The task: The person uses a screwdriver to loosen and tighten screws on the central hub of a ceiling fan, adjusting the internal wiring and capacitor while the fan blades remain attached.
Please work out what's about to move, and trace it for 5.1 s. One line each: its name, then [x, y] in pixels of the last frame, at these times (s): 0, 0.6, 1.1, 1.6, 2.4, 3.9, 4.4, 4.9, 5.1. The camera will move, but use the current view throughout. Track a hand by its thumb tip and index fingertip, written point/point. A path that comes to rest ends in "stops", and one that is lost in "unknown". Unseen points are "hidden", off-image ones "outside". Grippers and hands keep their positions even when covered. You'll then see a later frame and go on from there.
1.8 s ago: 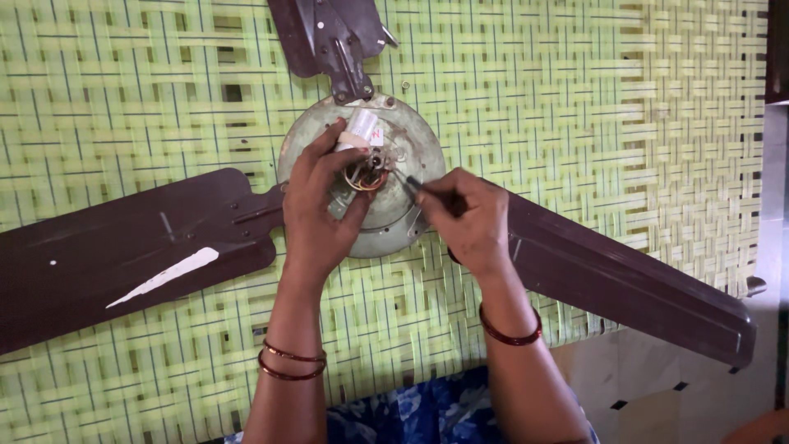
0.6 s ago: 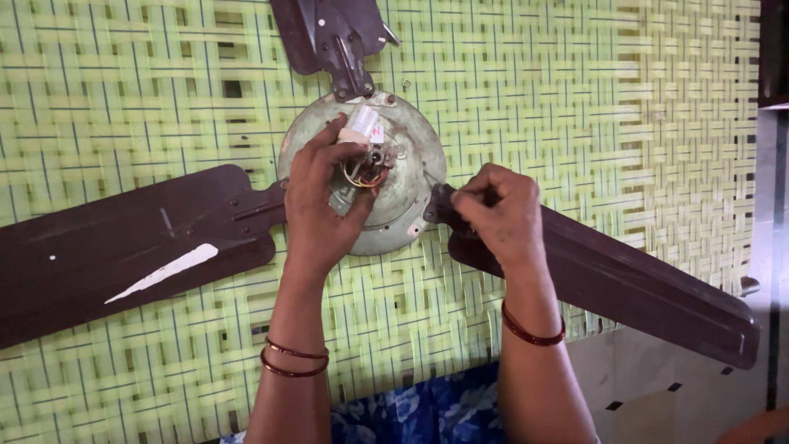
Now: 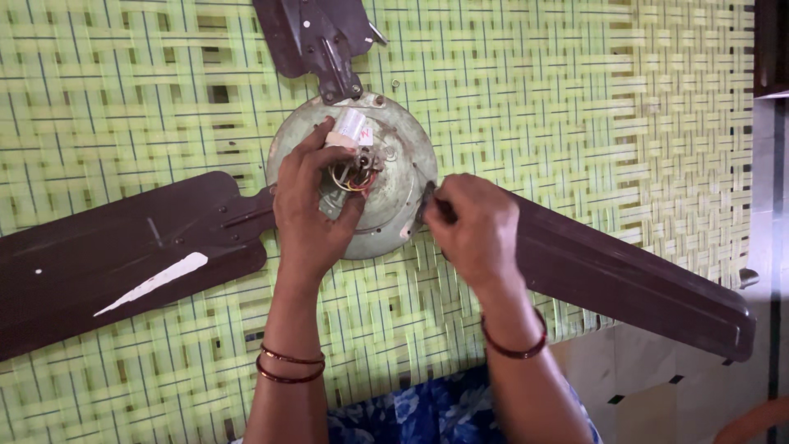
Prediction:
small black-handled screwdriver: [430, 189] [422, 179] [434, 179] [451, 200] [439, 203] [471, 180] [445, 195] [444, 185] [440, 176]
right hand: [433, 199]/[445, 204] [431, 191]/[436, 190] [448, 186]/[448, 184] [463, 206]/[461, 192] [441, 206]/[445, 197] [461, 191]/[470, 202] [455, 191]/[466, 193] [448, 187]/[455, 190] [444, 182]/[449, 183]

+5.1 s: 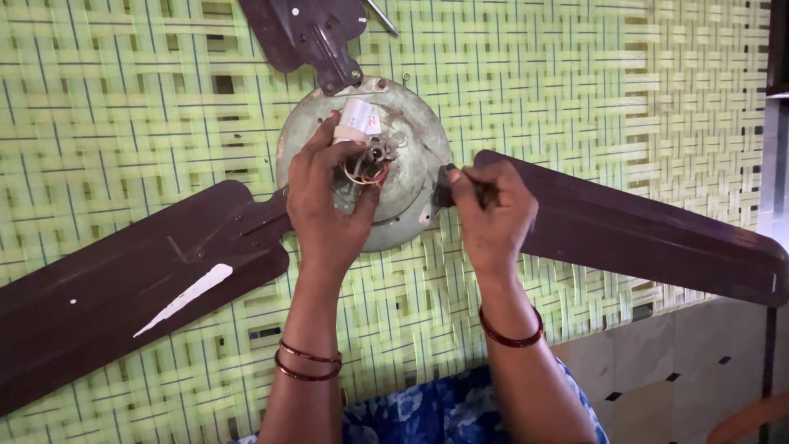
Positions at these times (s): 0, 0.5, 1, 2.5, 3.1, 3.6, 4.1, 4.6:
small black-handled screwdriver: [449, 171] [440, 171] [445, 175] [437, 178] [434, 182] [438, 178] [431, 198] [430, 189]
silver cylindrical capacitor with tape band: [356, 121] [359, 121] [363, 120] [371, 117] stops
left hand: [374, 185]/[356, 147] [384, 177]/[367, 145] [368, 167]/[351, 141] [380, 169]/[358, 156] stops
right hand: [452, 177]/[458, 179] [453, 180]/[452, 167] [456, 181]/[456, 173] [450, 189]/[458, 183] [448, 184]/[454, 212] [442, 188]/[461, 190] [432, 210]/[453, 216] [437, 198]/[445, 200]

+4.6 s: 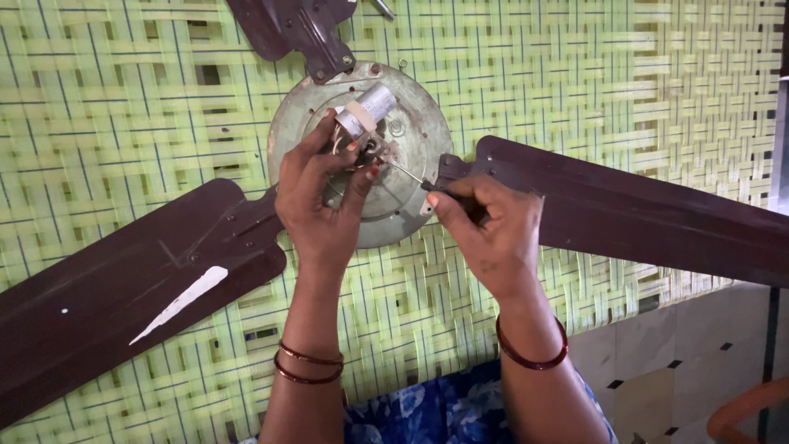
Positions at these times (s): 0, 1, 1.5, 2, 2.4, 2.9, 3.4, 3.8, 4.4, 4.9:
right hand: [434, 196]/[442, 197] [424, 199]/[435, 192] [426, 195]/[425, 220] [428, 197]/[435, 223] [422, 200]/[426, 205] [442, 200]/[435, 167] [438, 199]/[444, 188] [432, 193]/[436, 194] [429, 200]/[423, 211] [438, 197]/[440, 200]

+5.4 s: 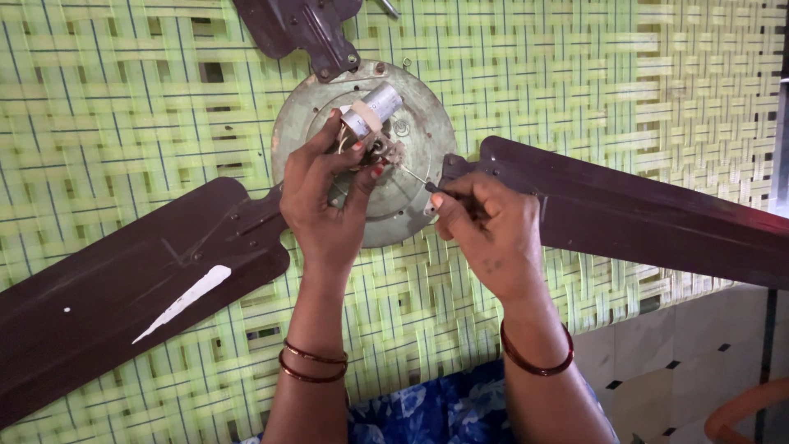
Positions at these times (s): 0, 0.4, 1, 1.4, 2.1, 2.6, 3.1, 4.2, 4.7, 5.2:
small black-handled screwdriver: [429, 186] [417, 197] [426, 188] [427, 184] [426, 191] [428, 183] [430, 183] [425, 181] [421, 188] [425, 193]
right hand: [438, 195]/[439, 196] [420, 210]/[424, 216] [429, 198]/[444, 203] [430, 189]/[445, 193] [427, 197]/[426, 190] [427, 194]/[426, 195] [430, 192]/[431, 182] [430, 183]/[432, 187] [439, 183]/[415, 210] [424, 197]/[433, 202]

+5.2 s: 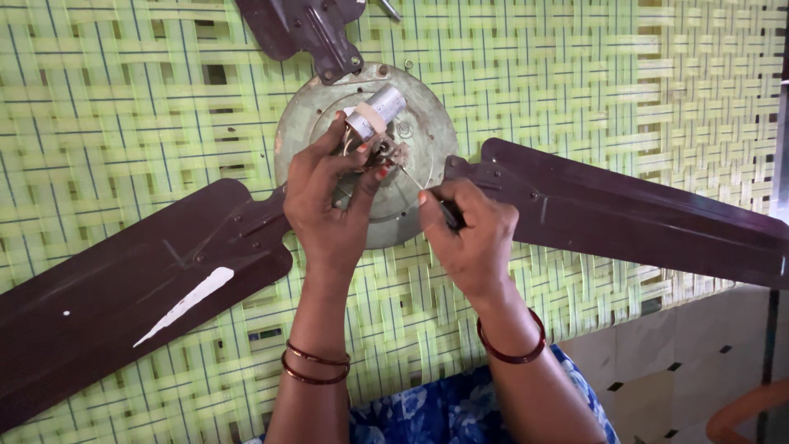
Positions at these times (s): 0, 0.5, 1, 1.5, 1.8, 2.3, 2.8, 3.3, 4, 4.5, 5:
right hand: [426, 196]/[434, 201] [424, 197]/[431, 201] [428, 190]/[434, 187] [429, 185]/[428, 191] [433, 185]/[414, 211] [439, 186]/[434, 195] [429, 186]/[429, 189] [422, 191]/[428, 186] [438, 183]/[422, 216] [427, 190]/[423, 199] [428, 189]/[426, 182]

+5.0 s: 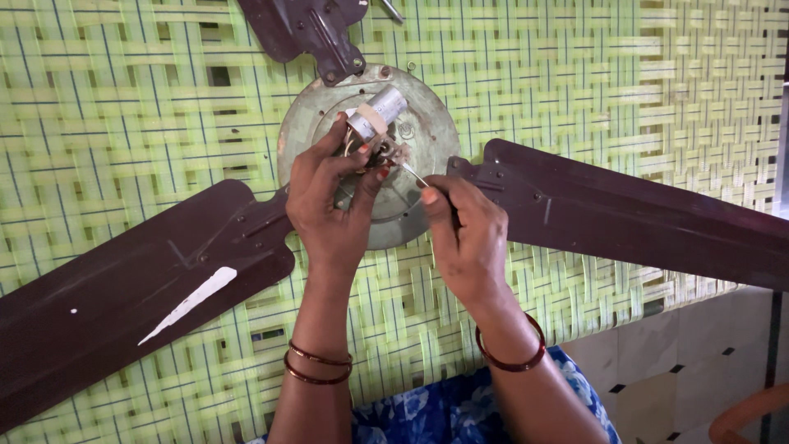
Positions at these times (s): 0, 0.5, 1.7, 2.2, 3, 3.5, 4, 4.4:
small black-handled screwdriver: [423, 183] [431, 183] [425, 187] [421, 188] [440, 180] [448, 181] [439, 183] [437, 187]
right hand: [429, 189]/[427, 182] [437, 189]/[443, 169] [436, 191]/[440, 206] [436, 189]/[434, 200] [445, 183]/[452, 188] [452, 184]/[458, 187] [446, 190]/[452, 193] [444, 193]/[449, 193]

